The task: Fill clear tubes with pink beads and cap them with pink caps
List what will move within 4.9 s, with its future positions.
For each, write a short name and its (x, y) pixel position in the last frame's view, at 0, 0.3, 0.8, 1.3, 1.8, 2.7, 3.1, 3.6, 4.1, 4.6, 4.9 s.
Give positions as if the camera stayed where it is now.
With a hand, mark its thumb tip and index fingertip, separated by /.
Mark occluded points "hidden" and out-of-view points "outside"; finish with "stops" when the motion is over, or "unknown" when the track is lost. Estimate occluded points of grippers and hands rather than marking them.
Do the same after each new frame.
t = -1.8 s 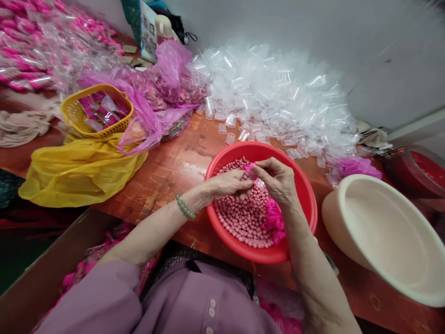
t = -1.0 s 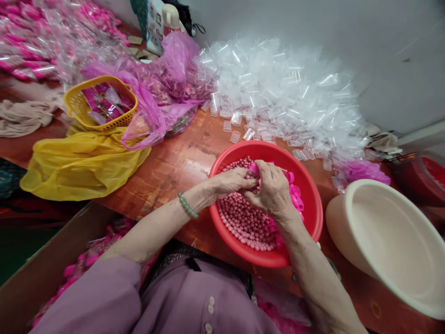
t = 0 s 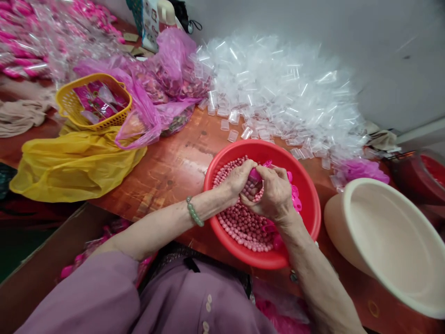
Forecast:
left hand: (254, 165)/(254, 172) (253, 153)/(259, 172) (119, 227)/(129, 247) unknown
right hand: (244, 189)/(251, 168) (244, 187)/(251, 159) (258, 179)/(257, 176) (261, 188)/(259, 179) (255, 186)/(251, 180) (226, 204)/(217, 194) (239, 197)/(235, 175) (244, 195)/(237, 172) (246, 196)/(241, 175) (245, 192)/(244, 172) (248, 193)/(246, 170)

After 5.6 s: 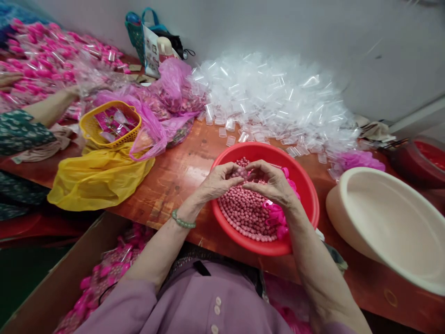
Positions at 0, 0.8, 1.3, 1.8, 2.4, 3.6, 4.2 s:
clear tube of pink beads: (241, 173) (236, 173) (236, 170) (232, 165) (232, 167) (237, 170) (238, 174)
pink cap: hidden hidden (249, 175) (250, 158) (250, 160) (243, 163) (239, 161)
left hand: (248, 181)/(244, 175) (248, 181)/(241, 177) (244, 174)/(243, 165) (242, 169)/(238, 164) (247, 175)/(238, 167) (248, 179)/(248, 174) (246, 170)/(241, 173)
right hand: (242, 185)/(246, 171) (240, 182)/(245, 177) (250, 173)/(252, 173) (245, 167)/(247, 167) (244, 166)/(242, 154) (244, 165)/(243, 160) (232, 181)/(235, 152)

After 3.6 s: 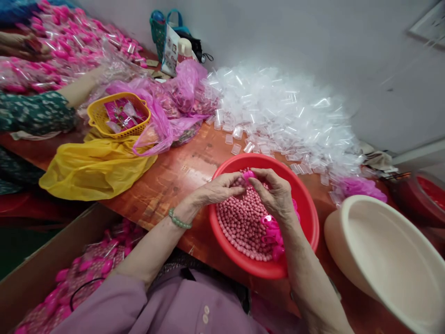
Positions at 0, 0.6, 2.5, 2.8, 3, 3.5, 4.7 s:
left hand: (251, 193)/(251, 188) (251, 184)/(245, 186) unknown
right hand: (249, 178)/(248, 172) (234, 192)/(241, 163) (274, 191)/(271, 187) (262, 195)/(260, 194) (246, 201)/(242, 203) (228, 209)/(225, 202) (256, 190)/(254, 190)

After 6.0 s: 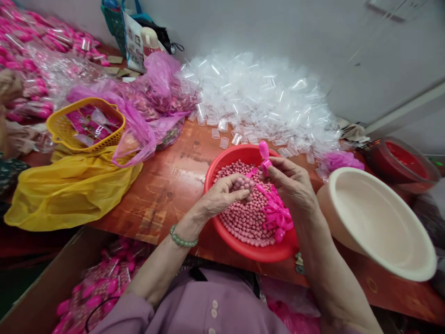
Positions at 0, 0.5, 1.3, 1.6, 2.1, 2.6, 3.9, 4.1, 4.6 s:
clear tube of pink beads: (241, 185) (233, 172) (236, 178) (247, 183) (245, 183) (245, 186) (242, 186) (242, 186) (244, 181)
pink cap: (265, 158) (246, 173) (259, 172) (262, 167) (254, 171) (250, 174) (251, 172) (250, 172) (254, 169)
left hand: (256, 193)/(252, 190) (248, 176)/(240, 173) (239, 166)/(246, 175) (251, 185)/(253, 180) (255, 190)/(250, 188) (251, 196)/(253, 186) (250, 203)/(256, 184) (249, 202)/(256, 186) (252, 190)/(253, 181)
right hand: (266, 168)/(264, 161) (249, 181)/(246, 175) (259, 173)/(262, 170) (263, 168)/(267, 167) (253, 173)/(254, 165) (252, 175)/(249, 167) (253, 175)/(251, 168) (252, 175)/(249, 167) (255, 171)/(255, 163)

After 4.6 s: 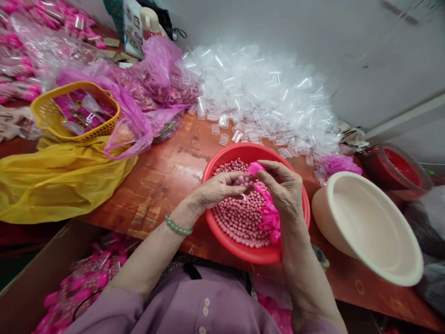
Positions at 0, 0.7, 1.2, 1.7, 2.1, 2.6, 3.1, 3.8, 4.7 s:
clear tube of pink beads: (243, 181) (240, 183) (237, 181) (242, 179) (257, 176) (250, 175) (236, 184) (233, 187) hidden
pink cap: (254, 169) (246, 169) (242, 167) (249, 167) (265, 163) (256, 163) (240, 171) (234, 174) hidden
left hand: (251, 190)/(253, 181) (248, 179)/(248, 183) (239, 169)/(244, 178) (239, 157)/(252, 176) (229, 151)/(246, 171) (233, 153)/(245, 171) (235, 152)/(254, 175) (232, 164)/(236, 174) (116, 247)/(125, 241)
right hand: (255, 171)/(256, 162) (246, 170)/(246, 164) (225, 194)/(239, 159) (232, 185)/(245, 160) (249, 175)/(272, 153) (237, 181)/(254, 155) (230, 189)/(236, 165) (225, 192)/(228, 167) (234, 203)/(233, 187)

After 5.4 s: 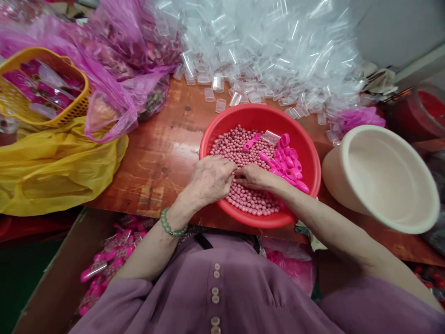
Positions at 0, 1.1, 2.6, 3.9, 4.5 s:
clear tube of pink beads: hidden (242, 160) (242, 153) (240, 150) (240, 145)
left hand: (230, 174)/(232, 174) (248, 166)/(248, 165) (257, 161)/(250, 154) (252, 166)/(250, 149) (255, 151)/(249, 149)
right hand: (237, 181)/(237, 186) (240, 155)/(241, 162) (254, 142)/(247, 138) (258, 142)/(253, 140) (256, 136)/(252, 128)

